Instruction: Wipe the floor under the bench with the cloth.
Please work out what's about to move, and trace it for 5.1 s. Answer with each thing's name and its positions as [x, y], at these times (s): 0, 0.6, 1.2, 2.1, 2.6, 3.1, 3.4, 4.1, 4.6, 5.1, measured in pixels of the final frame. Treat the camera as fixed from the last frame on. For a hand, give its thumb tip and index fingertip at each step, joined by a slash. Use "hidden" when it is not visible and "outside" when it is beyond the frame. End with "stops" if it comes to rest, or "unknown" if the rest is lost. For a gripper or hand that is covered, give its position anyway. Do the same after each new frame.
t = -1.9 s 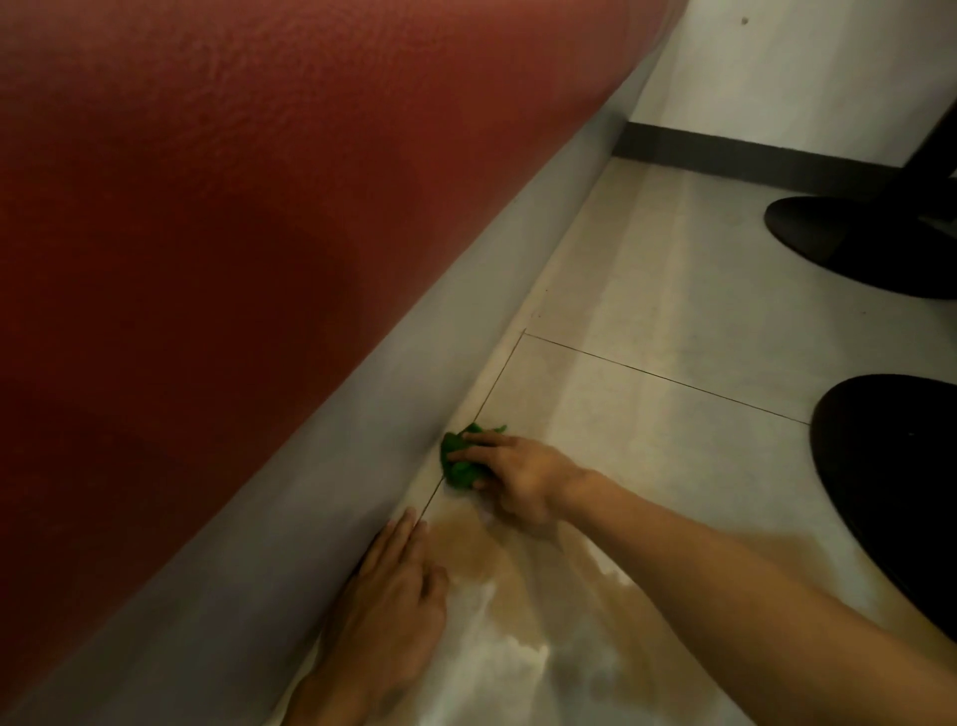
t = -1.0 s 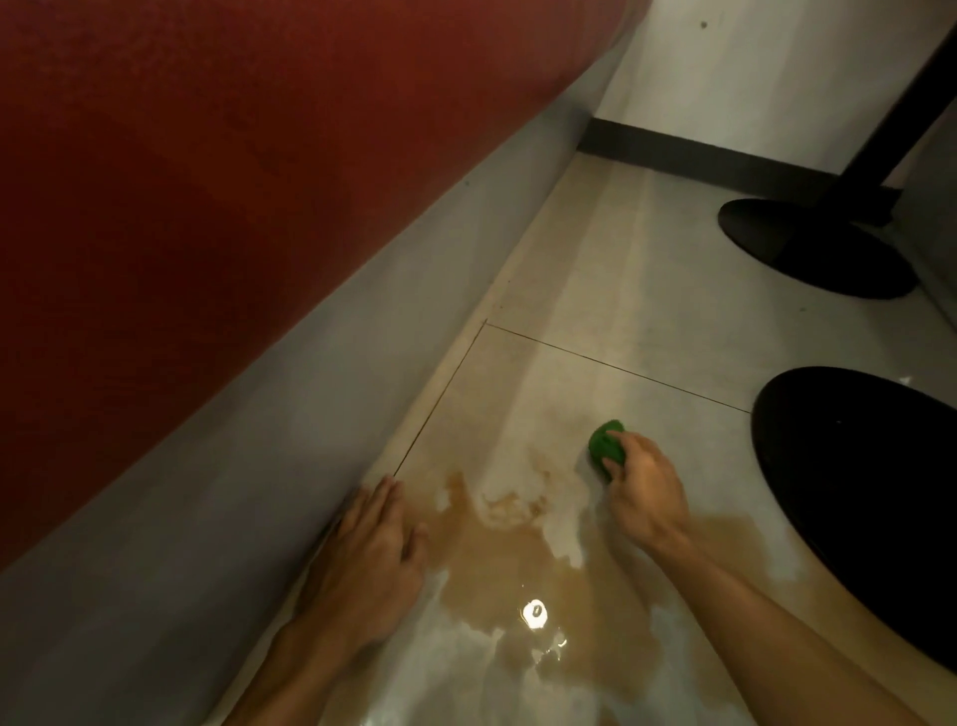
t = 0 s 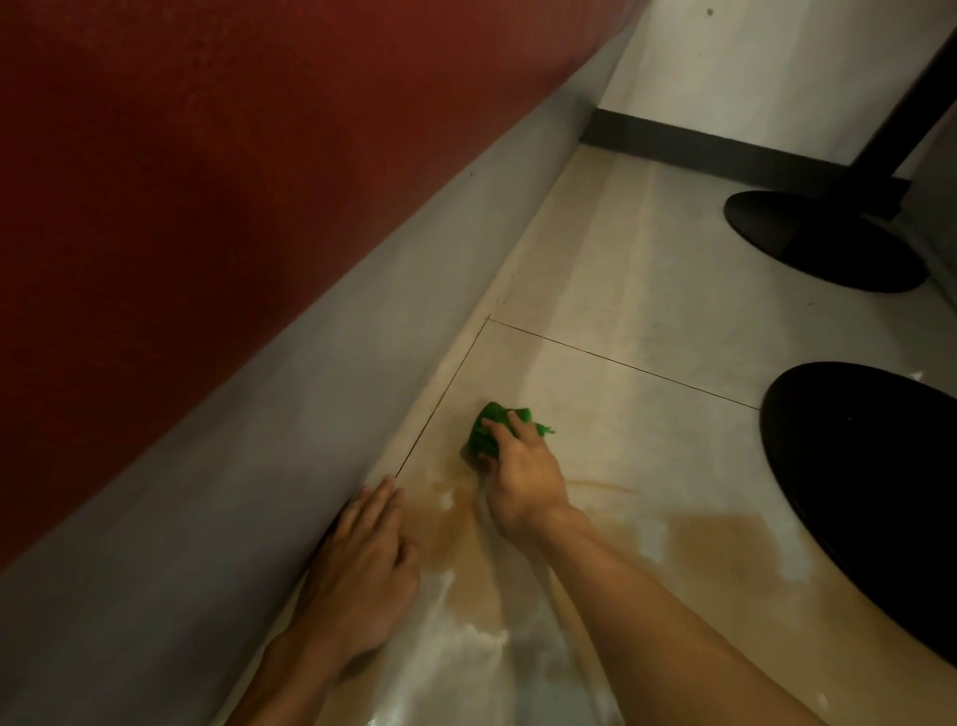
green cleaning cloth: [498, 427] [485, 463] [508, 481] [546, 539] [637, 417] [626, 443] [506, 452] [504, 469] [445, 442] [420, 490]
left hand: [414, 517]/[404, 461] [404, 527]/[403, 464] [515, 518]/[502, 445] [520, 490]/[524, 473] [443, 459]/[441, 422] [442, 467]/[430, 439] [435, 463]/[431, 436] [429, 468]/[429, 430] [358, 645]/[334, 614] [355, 646]/[344, 620]
right hand: [480, 451]/[487, 413] [473, 487]/[469, 448] [516, 462]/[491, 453] [567, 521]/[552, 504] [634, 382]/[626, 363] [604, 456]/[604, 429] [488, 471]/[483, 438] [489, 489]/[478, 450] [436, 458]/[420, 424] [421, 516]/[389, 490]

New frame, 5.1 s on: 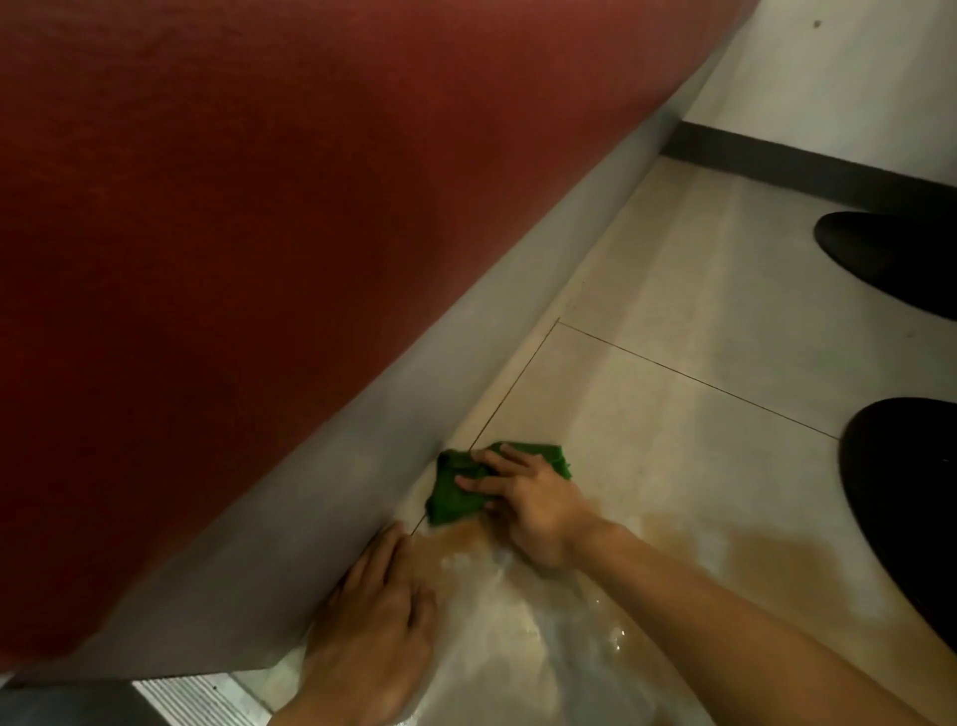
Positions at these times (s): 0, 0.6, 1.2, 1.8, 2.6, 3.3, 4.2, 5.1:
green cleaning cloth: [486, 473] [492, 446] [532, 450] [615, 480] [669, 489] [583, 479] [694, 521] [790, 525]
left hand: [422, 603]/[409, 581] [425, 590]/[409, 552] [425, 597]/[408, 506] [431, 595]/[414, 504] [432, 596]/[411, 509] [508, 490]/[499, 456] [525, 486]/[518, 445] [556, 485]/[539, 457]
right hand: [486, 497]/[457, 469] [490, 466]/[464, 443] [524, 461]/[502, 443] [614, 486]/[584, 472] [671, 506]/[642, 491] [575, 494]/[552, 470] [696, 532]/[664, 514] [805, 538]/[772, 519]

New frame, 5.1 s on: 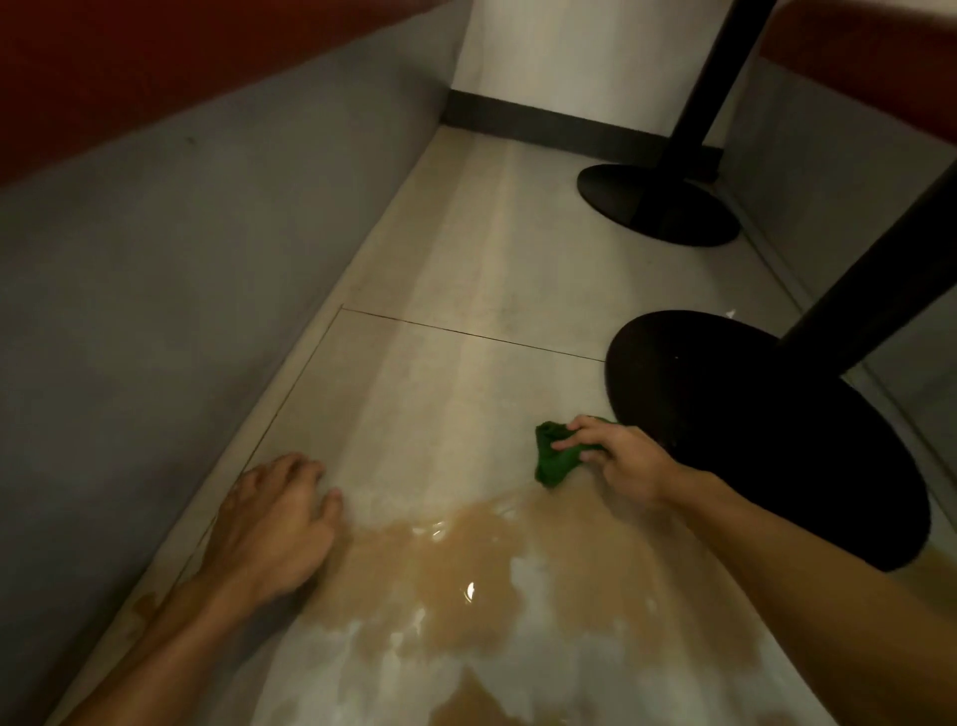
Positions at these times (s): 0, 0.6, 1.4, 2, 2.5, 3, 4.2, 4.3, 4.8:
green cleaning cloth: [570, 448] [577, 439] [495, 462] [574, 460] [523, 458] [457, 490] [424, 440] [376, 442] [222, 536]
left hand: [338, 484]/[323, 458] [391, 455]/[383, 424] [393, 458]/[384, 422] [389, 456]/[386, 424] [380, 456]/[385, 422] [373, 464]/[387, 421] [163, 704]/[158, 617] outside/[112, 687] outside
right hand: [582, 455]/[557, 447] [582, 454]/[566, 428] [488, 495]/[477, 438] [562, 489]/[558, 426] [514, 482]/[499, 432] [464, 522]/[435, 464] [416, 455]/[398, 426] [363, 457]/[346, 432] [191, 577]/[164, 545]

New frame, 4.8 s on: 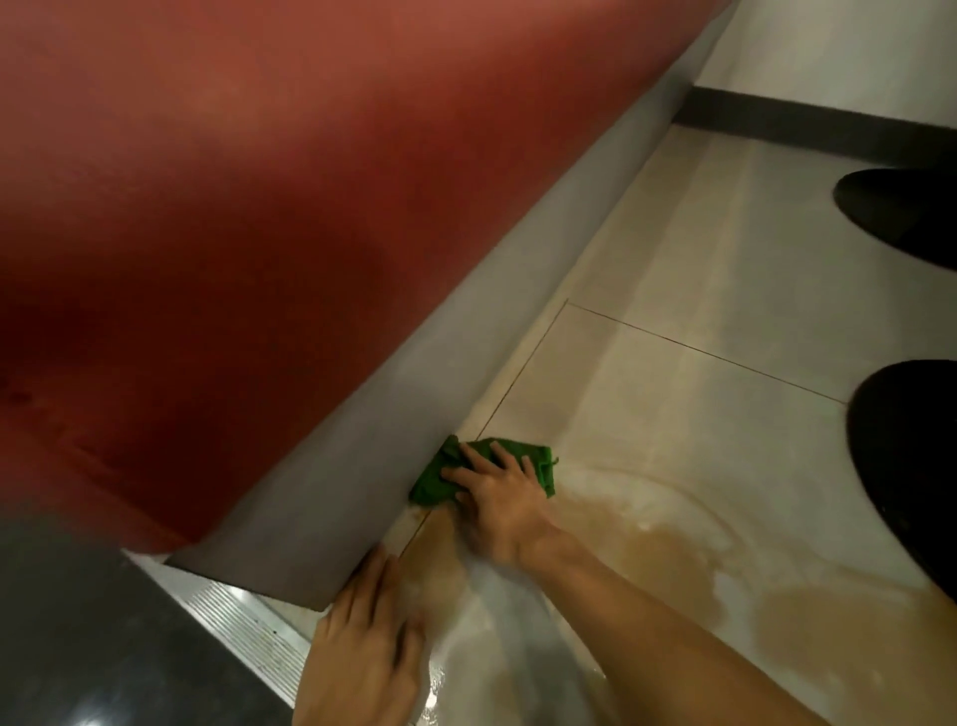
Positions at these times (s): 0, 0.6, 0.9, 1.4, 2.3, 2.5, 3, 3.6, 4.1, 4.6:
green cleaning cloth: [477, 469] [460, 496] [464, 494] [438, 572] [449, 528] [467, 476] [426, 627] [446, 536] [434, 684] [426, 659]
left hand: [407, 636]/[390, 583] [408, 631]/[392, 575] [393, 673]/[378, 612] [373, 672]/[371, 612] [371, 650]/[368, 603] [369, 649]/[369, 602] [363, 637]/[368, 582] [361, 641]/[370, 584] [357, 635]/[366, 582] [366, 615]/[385, 583]
right hand: [457, 491]/[439, 463] [447, 519]/[424, 497] [456, 520]/[432, 491] [456, 588]/[404, 577] [465, 545]/[425, 536] [463, 493]/[438, 478] [441, 653]/[397, 654] [458, 542]/[427, 552] [442, 704]/[413, 697] [448, 637]/[420, 629]

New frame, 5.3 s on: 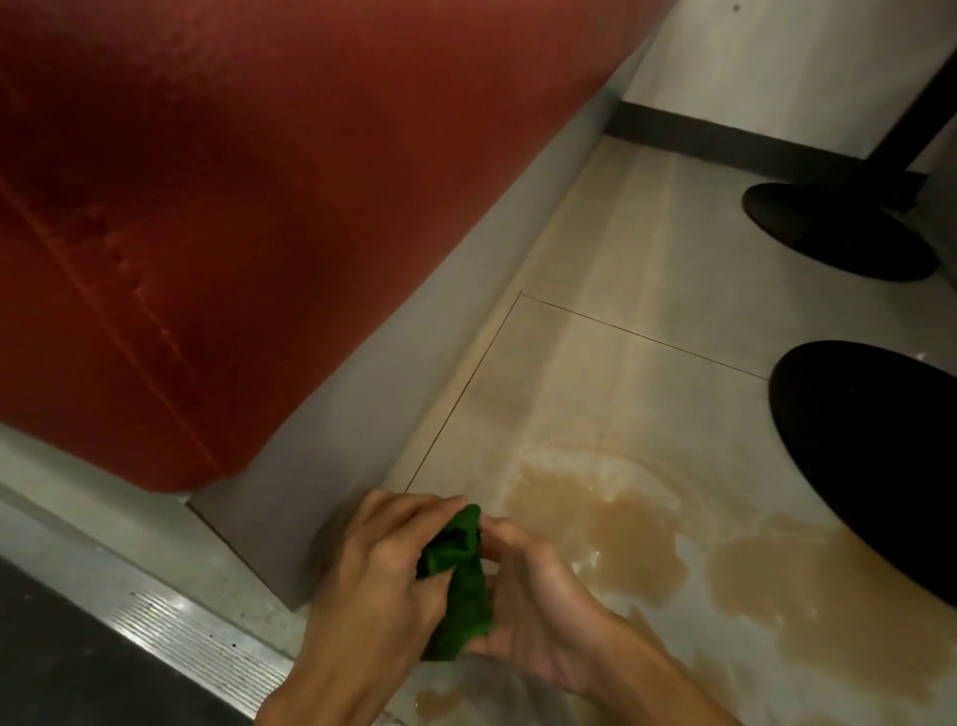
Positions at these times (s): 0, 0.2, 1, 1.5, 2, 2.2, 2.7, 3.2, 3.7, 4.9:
green cleaning cloth: [456, 581] [482, 557] [507, 379] [499, 423] [497, 426] [461, 503] [436, 618] [464, 557] [457, 644] [674, 432]
left hand: [453, 564]/[464, 503] [506, 597]/[510, 505] [427, 528]/[425, 525] [421, 542]/[417, 493] [421, 544]/[413, 484] [389, 569]/[411, 496] [381, 576]/[406, 509] [379, 569]/[405, 507] [381, 575]/[406, 508] [455, 489]/[453, 442]
right hand: [467, 514]/[425, 547] [478, 489]/[436, 527] [490, 409]/[496, 364] [518, 454]/[492, 411] [506, 451]/[488, 415] [481, 536]/[450, 495] [456, 673]/[417, 617] [484, 590]/[452, 552] [498, 659]/[446, 647] [676, 434]/[673, 408]

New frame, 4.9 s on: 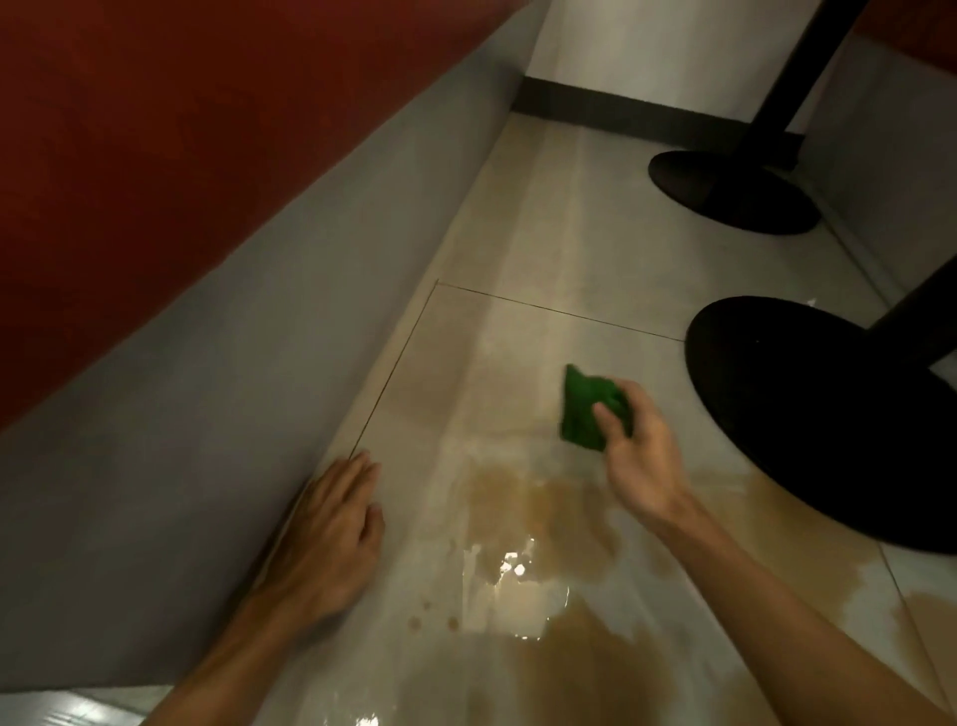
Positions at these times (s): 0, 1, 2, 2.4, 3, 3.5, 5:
green cleaning cloth: [594, 407] [517, 419] [525, 392] [528, 417] [590, 355] [450, 423] [456, 446]
left hand: [373, 502]/[373, 450] [382, 495]/[378, 449] [388, 497]/[382, 452] [389, 502]/[383, 477] [399, 491]/[387, 467] [396, 483]/[389, 450] [379, 480]/[382, 438]
right hand: [596, 409]/[590, 383] [523, 443]/[506, 401] [533, 414]/[518, 385] [531, 435]/[516, 404] [577, 369]/[580, 346] [457, 428]/[439, 410] [446, 473]/[441, 435]

